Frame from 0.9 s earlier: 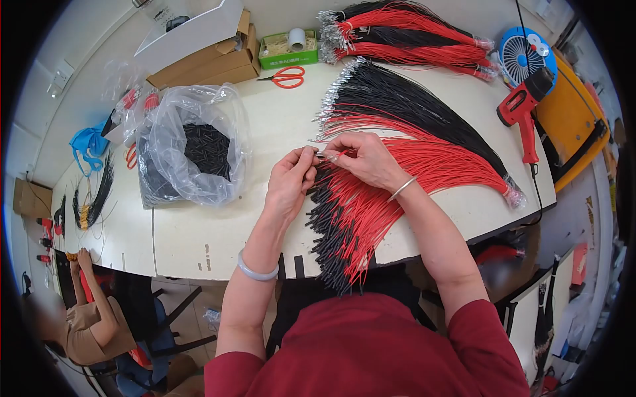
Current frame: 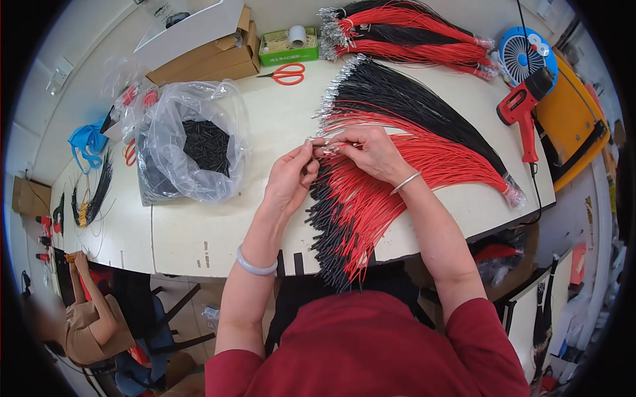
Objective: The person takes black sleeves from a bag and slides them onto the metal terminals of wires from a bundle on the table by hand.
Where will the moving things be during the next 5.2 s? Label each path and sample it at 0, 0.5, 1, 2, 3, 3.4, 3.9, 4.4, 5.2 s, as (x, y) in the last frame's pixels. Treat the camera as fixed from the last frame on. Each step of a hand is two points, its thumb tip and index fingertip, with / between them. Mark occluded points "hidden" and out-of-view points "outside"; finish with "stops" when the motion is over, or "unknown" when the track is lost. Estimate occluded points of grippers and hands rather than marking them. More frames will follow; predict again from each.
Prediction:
handful of black sleeves: (304, 171) (287, 160) (294, 165) (309, 177) hidden hidden (309, 174) (312, 172) hidden
left hand: (311, 146)/(322, 145) (283, 143)/(292, 136) (307, 145)/(313, 143) (313, 146)/(317, 149) (305, 146)/(308, 138) (312, 149)/(318, 144) (316, 149)/(321, 148) (317, 148)/(324, 147) (290, 141)/(294, 135)
right hand: (341, 150)/(333, 143) (334, 150)/(327, 142) (335, 146)/(330, 144) (336, 149)/(331, 145) (340, 151)/(339, 144) (335, 148)/(331, 143) (335, 150)/(335, 148) (338, 150)/(337, 148) (333, 134)/(334, 125)

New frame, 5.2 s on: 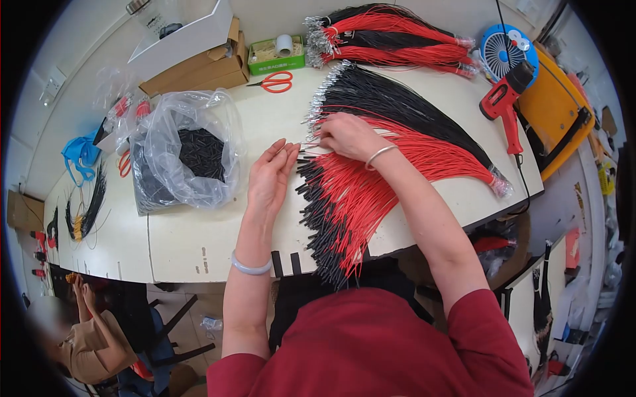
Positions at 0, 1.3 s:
left hand: (282, 145)/(285, 140) (308, 144)/(313, 143)

